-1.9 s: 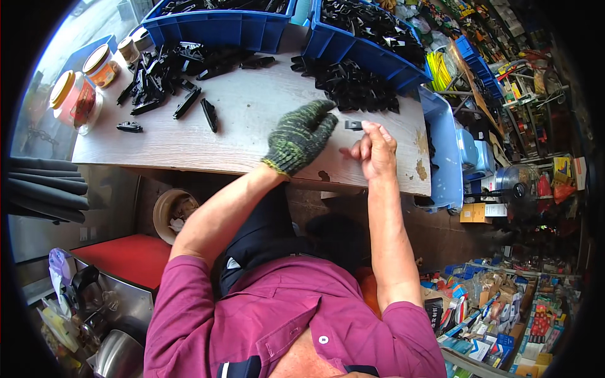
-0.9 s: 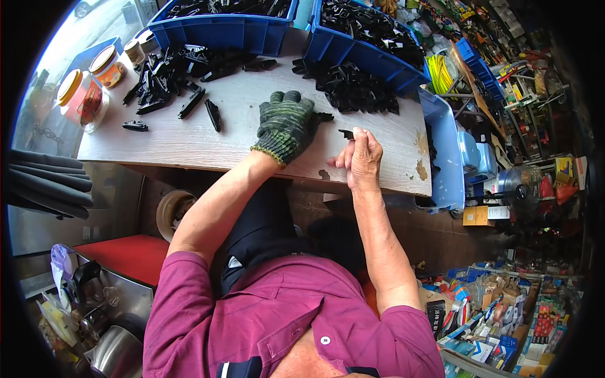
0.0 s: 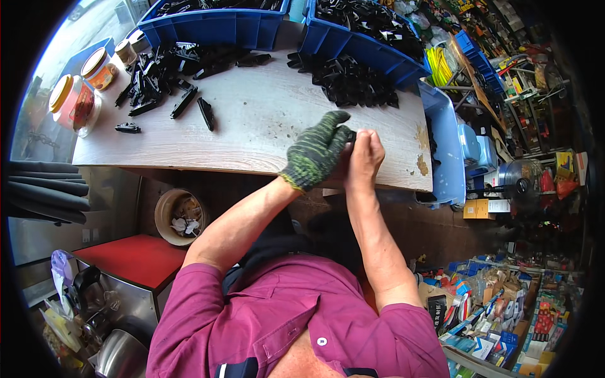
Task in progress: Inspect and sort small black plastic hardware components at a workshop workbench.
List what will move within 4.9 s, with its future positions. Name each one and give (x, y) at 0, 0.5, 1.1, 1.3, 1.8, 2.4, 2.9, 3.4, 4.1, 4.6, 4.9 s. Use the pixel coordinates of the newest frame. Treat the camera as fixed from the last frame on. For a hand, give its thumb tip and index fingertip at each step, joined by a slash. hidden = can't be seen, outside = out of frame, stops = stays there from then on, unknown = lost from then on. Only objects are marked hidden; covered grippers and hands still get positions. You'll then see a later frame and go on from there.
small black plastic clip: (353, 136) (395, 133) hidden hidden hidden hidden hidden hidden hidden hidden hidden
long black plastic piece: (348, 138) (385, 130) hidden hidden hidden hidden hidden hidden hidden hidden hidden
long black plastic piece: (253, 60) (253, 60) (295, 88) (297, 90) (297, 90) (284, 90) (284, 90) (293, 90) (340, 125) (348, 126) (352, 131)
small black plastic clip: hidden hidden hidden hidden hidden (345, 109) (346, 117) (353, 122) (359, 122) (356, 127) (388, 130)
long black plastic piece: (205, 113) (205, 113) (210, 121) (209, 124) (209, 125) (217, 147) (212, 145) (212, 145) (212, 145) (212, 145) (257, 139)
left hand: (344, 130)/(344, 115) (303, 84)/(303, 70) (282, 92)/(293, 84) (285, 94)/(293, 87) (290, 94)/(292, 85) (329, 114)/(338, 96) (338, 120)/(345, 115) (281, 96)/(275, 87) (330, 123)/(330, 110) (338, 118)/(342, 109) (346, 128)/(352, 115)
right hand: (365, 127)/(359, 140) (402, 126)/(393, 138) (374, 104)/(371, 116) (360, 98)/(363, 106) (345, 97)/(349, 105) (356, 110)/(356, 119) (351, 114)/(344, 124) (363, 115)/(349, 130) (371, 119)/(354, 128) (366, 123)/(357, 136) (364, 125)/(357, 139)

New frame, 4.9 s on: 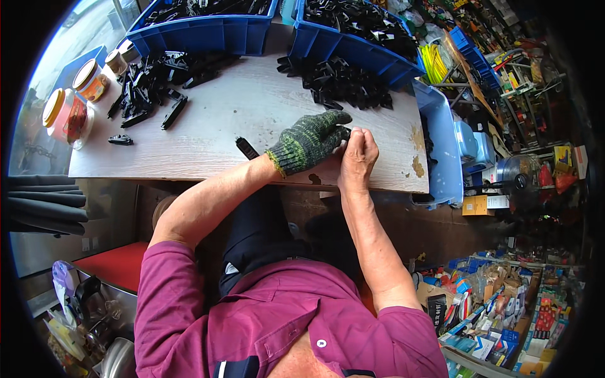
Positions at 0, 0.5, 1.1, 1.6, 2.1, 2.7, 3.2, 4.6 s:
long black plastic piece: (345, 135) (414, 130) hidden hidden hidden hidden hidden hidden
small black plastic clip: (382, 132) (422, 136) hidden hidden hidden hidden hidden hidden
long black plastic piece: (247, 148) (221, 161) (247, 135) (256, 130) (246, 135) (246, 135) (317, 149) hidden
small black plastic clip: hidden hidden hidden hidden (326, 131) (326, 136) (337, 137) hidden
long black plastic piece: (174, 112) (174, 112) (174, 112) (174, 112) (174, 112) (174, 112) (174, 112) (227, 108)
left hand: (339, 132)/(345, 119) (247, 56)/(258, 43) (241, 141)/(245, 127) (247, 136)/(249, 122) (320, 123)/(316, 119) (302, 140)/(295, 121) (303, 156)/(304, 141) (226, 123)/(221, 109)
right hand: (357, 129)/(350, 143) (433, 133)/(421, 136) (351, 106)/(354, 116) (344, 104)/(345, 111) (333, 128)/(330, 132) (335, 125)/(331, 140) (351, 128)/(339, 144) (380, 115)/(382, 121)

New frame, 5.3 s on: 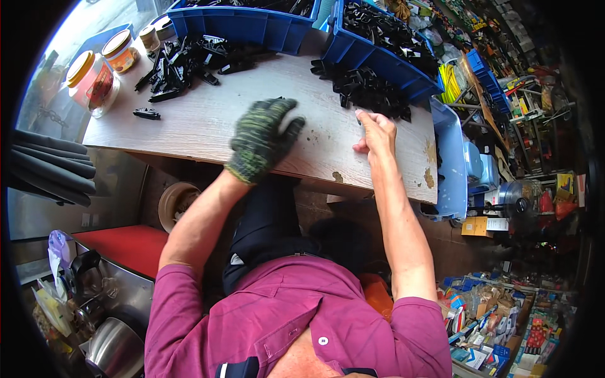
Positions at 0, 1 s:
small black plastic clip: (359, 118) (346, 133)
left hand: (302, 121)/(295, 102) (295, 124)/(291, 116)
right hand: (355, 112)/(358, 118) (356, 123)/(347, 137)

